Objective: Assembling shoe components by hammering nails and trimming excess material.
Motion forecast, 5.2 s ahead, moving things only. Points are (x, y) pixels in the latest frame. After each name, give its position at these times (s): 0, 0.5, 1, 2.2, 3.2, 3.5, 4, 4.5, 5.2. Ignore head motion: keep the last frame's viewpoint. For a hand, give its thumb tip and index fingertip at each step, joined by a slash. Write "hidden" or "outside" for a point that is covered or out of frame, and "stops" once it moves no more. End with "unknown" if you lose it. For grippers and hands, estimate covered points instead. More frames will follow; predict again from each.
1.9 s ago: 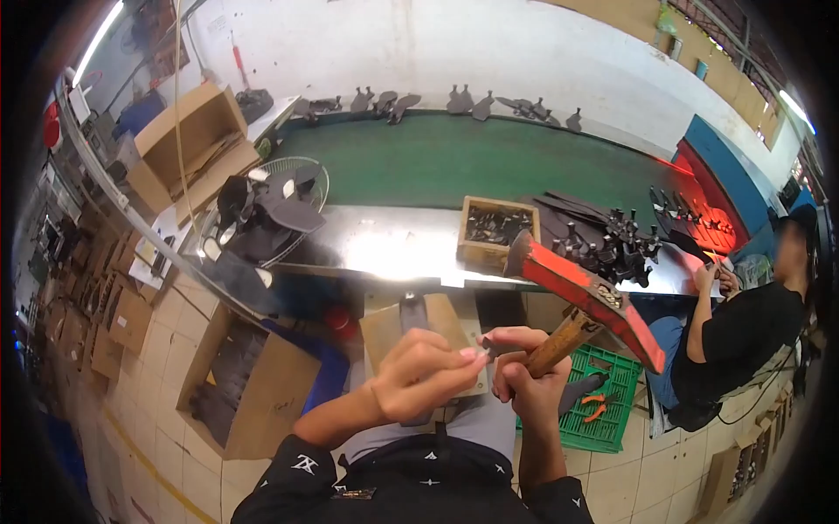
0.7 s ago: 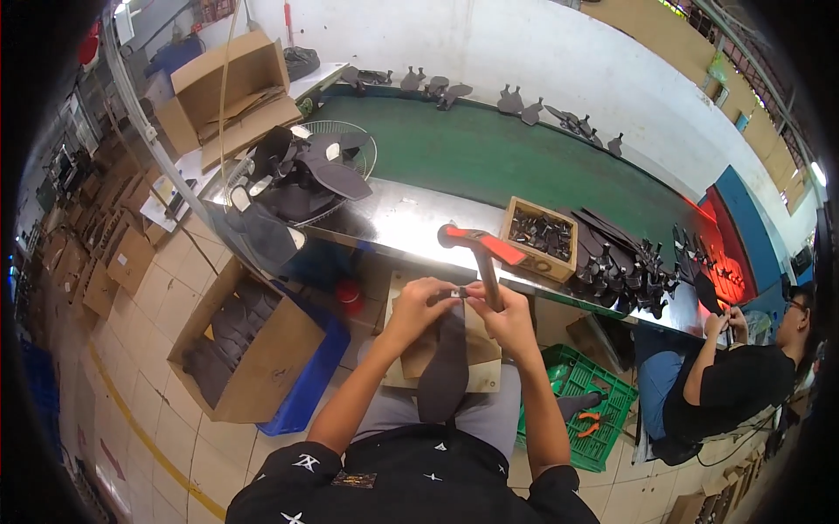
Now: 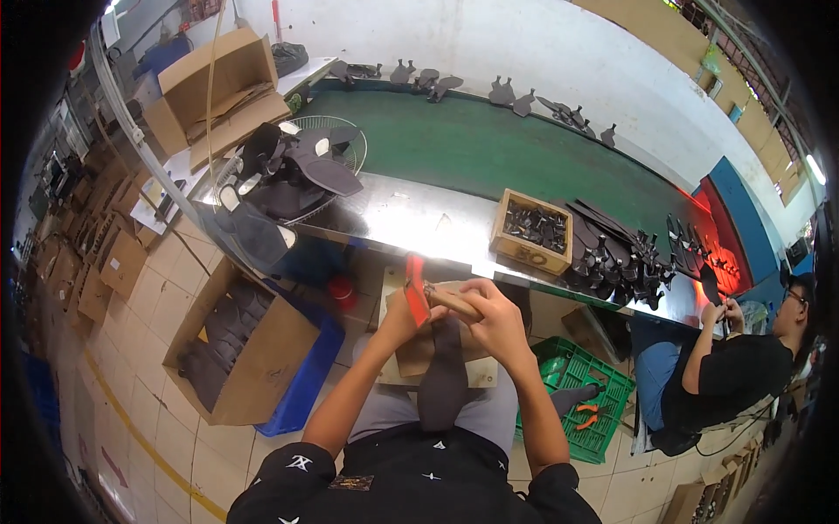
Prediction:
red-headed hammer with wooden handle: (433, 296) (490, 316) (513, 326) (435, 345) (435, 345) (435, 345) (435, 345) (435, 345) (512, 425)
dark high-heel shoe sole: (443, 367) (443, 368) (442, 367) (423, 445) (439, 430) (399, 372) hidden hidden hidden
dark high-heel shoe sole: hidden hidden hidden hidden hidden hidden hidden (564, 336) (497, 324)
small black heel tip with nail: hidden hidden (446, 301) (457, 405) (475, 411) hidden hidden hidden hidden
left hand: (449, 314)/(444, 292) (448, 311)/(450, 297) (447, 320)/(434, 263) (451, 429)/(446, 435) (473, 423)/(480, 451) (373, 288)/(377, 301) (261, 206)/(233, 191) (508, 317)/(506, 260) (449, 263)/(427, 236)
right hand: (460, 314)/(459, 299) (495, 367)/(504, 327) (510, 363)/(523, 324) (458, 384)/(454, 360) (500, 391)/(458, 409) (516, 336)/(499, 329) (639, 226)/(644, 236) (540, 320)/(505, 318) (516, 431)/(520, 424)

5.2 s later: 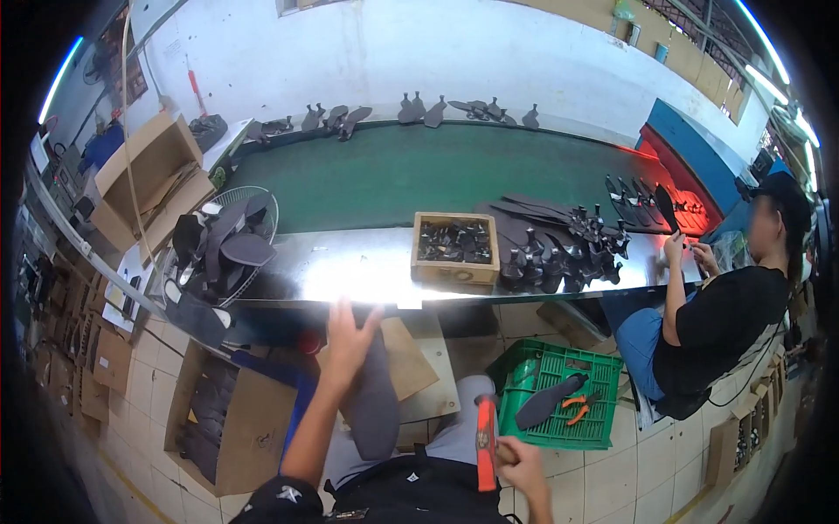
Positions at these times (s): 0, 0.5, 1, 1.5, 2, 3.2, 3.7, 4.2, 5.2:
red-headed hammer with wooden handle: (492, 447) (500, 422) (546, 370) (506, 346) (482, 369) (386, 345) (383, 346) (396, 366) (394, 358)
dark high-heel shoe sole: (371, 390) (416, 347) (416, 347) (416, 347) (377, 336) (360, 424) (354, 420) (359, 422) (332, 459)
small black heel tip with nail: hidden hidden (447, 259) (454, 348) (454, 371) hidden hidden hidden (393, 424)
left hand: (377, 307)/(351, 285) (438, 238)/(435, 236) (446, 270)/(451, 258) (438, 363)/(449, 357) (392, 280)/(397, 273) (381, 360)/(374, 346) (381, 359)/(378, 343) (381, 361)/(379, 347) (388, 449)/(393, 435)
right hand: (496, 452)/(498, 444) (485, 426)/(482, 429) (518, 368)/(514, 355) (457, 359)/(463, 346) (458, 378)/(457, 370) (404, 355)/(386, 339) (401, 359)/(388, 340) (401, 388)/(400, 366) (412, 376)/(395, 338)

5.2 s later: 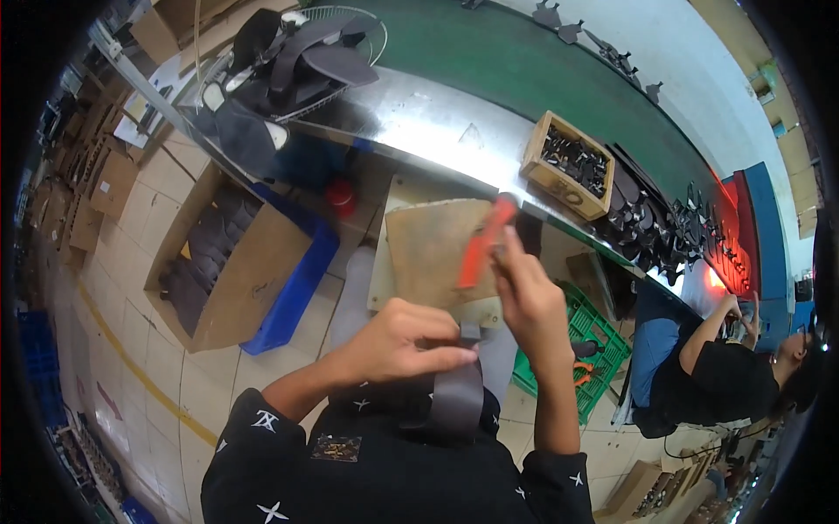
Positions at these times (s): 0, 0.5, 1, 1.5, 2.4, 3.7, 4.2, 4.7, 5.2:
red-headed hammer with wooden handle: (496, 255) (454, 283) (454, 283) (549, 269) (682, 380) (448, 284) stops
dark high-heel shoe sole: (456, 393) (414, 435) (397, 449) (441, 373) (460, 311) (440, 347) (286, 17) hidden hidden
dark high-heel shoe sole: hidden hidden hidden hidden hidden hidden (652, 195) (715, 178) (436, 301)
small black heel tip with nail: (469, 334) (478, 400) (476, 407) (470, 313) (453, 231) hidden hidden hidden hidden
left hand: (453, 362)/(463, 346) (465, 424)/(458, 425) (455, 442)/(434, 433) (452, 343)/(466, 327) (451, 268)/(440, 213) (438, 350)/(437, 323) (253, 32)/(252, 19) outside/(625, 414) (424, 353)/(427, 281)
right hand: (500, 281)/(509, 234) (484, 414)/(467, 384) (471, 396)/(451, 327) (535, 315)/(537, 304) (601, 359)/(579, 345) (569, 292)/(565, 275) (675, 204)/(679, 214) (752, 201)/(742, 196) (449, 380)/(464, 260)

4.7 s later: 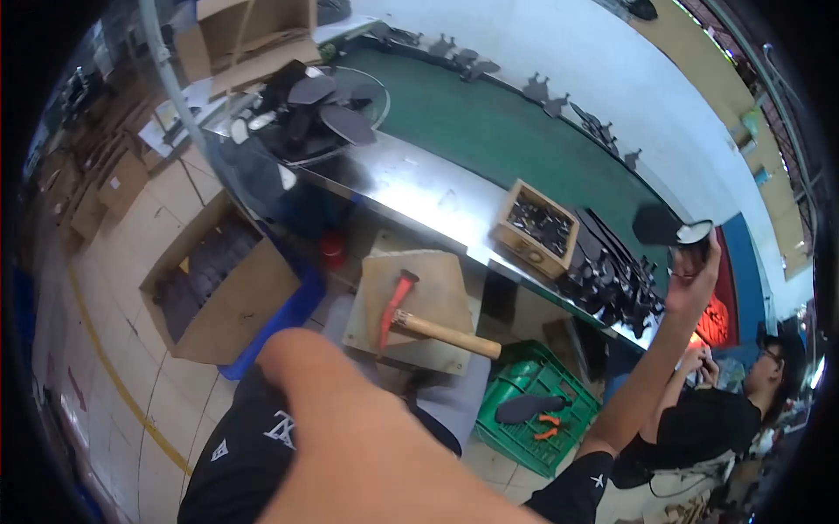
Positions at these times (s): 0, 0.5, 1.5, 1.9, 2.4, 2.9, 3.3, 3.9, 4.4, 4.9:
red-headed hammer with wooden handle: (422, 326) (422, 326) (543, 420) (575, 402) (600, 348) (534, 258) (460, 263) (446, 280) (496, 302) (570, 353)
dark high-heel shoe sole: (669, 228) (413, 329) (434, 326) (434, 326) (434, 326) (432, 329) (436, 352) (436, 356) (434, 355) (432, 350)
small black heel tip with nail: hidden hidden hidden (572, 236) (521, 335) (488, 273) (476, 276) (460, 280) (448, 283) (445, 282)
left hand: (467, 491)/(545, 372) (399, 368)/(407, 308) (552, 226)/(551, 219) (569, 238)/(571, 232) (505, 347)/(513, 337) (462, 268)/(459, 248) (446, 293)/(447, 274) (445, 295)/(445, 275) (442, 296)/(447, 280) (441, 304)/(441, 238)
right hand: (706, 242)/(697, 239) (418, 381)/(437, 291) (514, 424)/(505, 420) (552, 396)/(550, 388) (528, 348)/(529, 332) (495, 283)/(498, 275) (461, 287)/(462, 276) (464, 297)/(460, 282) (491, 343)/(499, 317) (517, 346)/(531, 308)

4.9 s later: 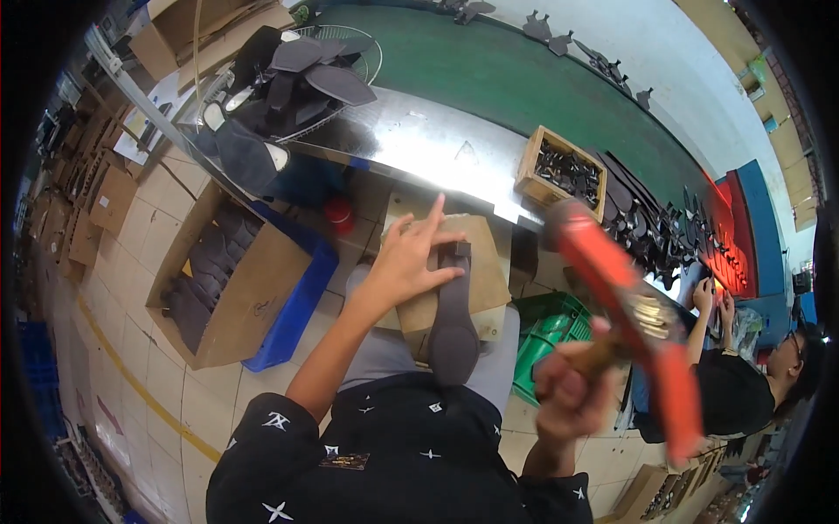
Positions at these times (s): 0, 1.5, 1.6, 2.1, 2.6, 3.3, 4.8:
red-headed hammer with wooden handle: (613, 338) (443, 305) (443, 305) (443, 305) (443, 305) (443, 305) (597, 392)
dark high-heel shoe sole: (454, 321) (466, 406) (482, 368) (303, 50) hidden hidden hidden
dark high-heel shoe sole: hidden hidden hidden hidden hidden (667, 167) (465, 326)
small black heel tip with nail: (461, 249) (512, 343) (517, 321) hidden hidden hidden hidden
left hand: (459, 273)/(452, 200) (456, 386)/(481, 363) (448, 406)/(472, 380) (265, 20)/(276, 25) (438, 254)/(433, 250) (455, 253)/(458, 230) (436, 245)/(428, 212)
right hand: (557, 336)/(570, 289) (533, 344)/(506, 337) (569, 301)/(551, 283) (581, 322)/(568, 316) (645, 201)/(652, 207) (639, 166)/(650, 167) (555, 387)/(556, 388)

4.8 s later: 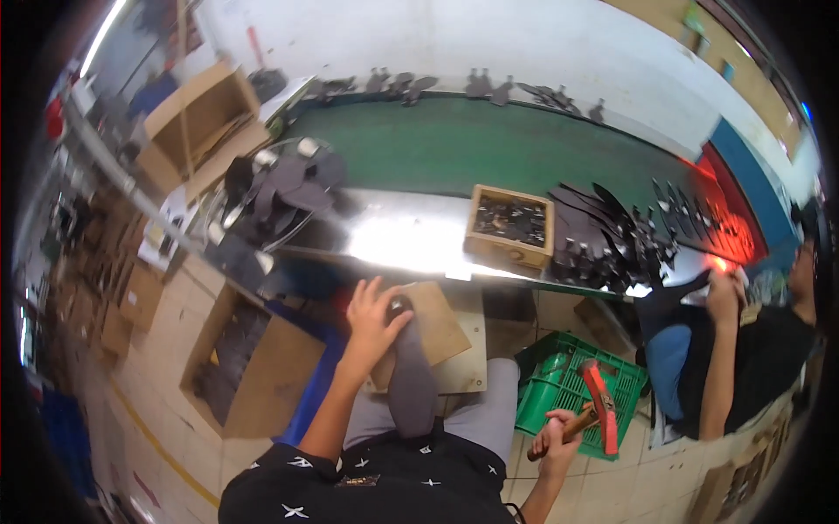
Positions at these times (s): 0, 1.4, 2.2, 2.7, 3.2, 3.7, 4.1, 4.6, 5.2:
red-headed hammer with wooden handle: (586, 418) (602, 370) (548, 357) (441, 281) (401, 307) (441, 328) (433, 338) (477, 316) (379, 349)
dark high-heel shoe sole: (410, 373) (410, 388) (410, 388) (421, 378) (419, 385) (421, 381) (419, 381) (423, 387) (422, 470)
small black heel tip with nail: hidden (529, 262) (463, 363) (411, 306) (411, 309) (411, 312) (409, 310) (413, 329) (414, 414)
left hand: (404, 314)/(392, 288) (517, 264)/(514, 262) (423, 357)/(415, 314) (408, 319)/(404, 300) (409, 323)/(404, 304) (409, 325)/(408, 308) (418, 332)/(399, 285) (409, 342)/(414, 320) (404, 435)/(409, 443)
right hand: (545, 422)/(548, 423) (546, 367)/(556, 343) (461, 378)/(471, 362) (421, 314)/(422, 303) (418, 318)/(416, 308) (450, 360)/(453, 328) (437, 356)/(436, 318) (481, 353)/(483, 342) (417, 416)/(406, 407)

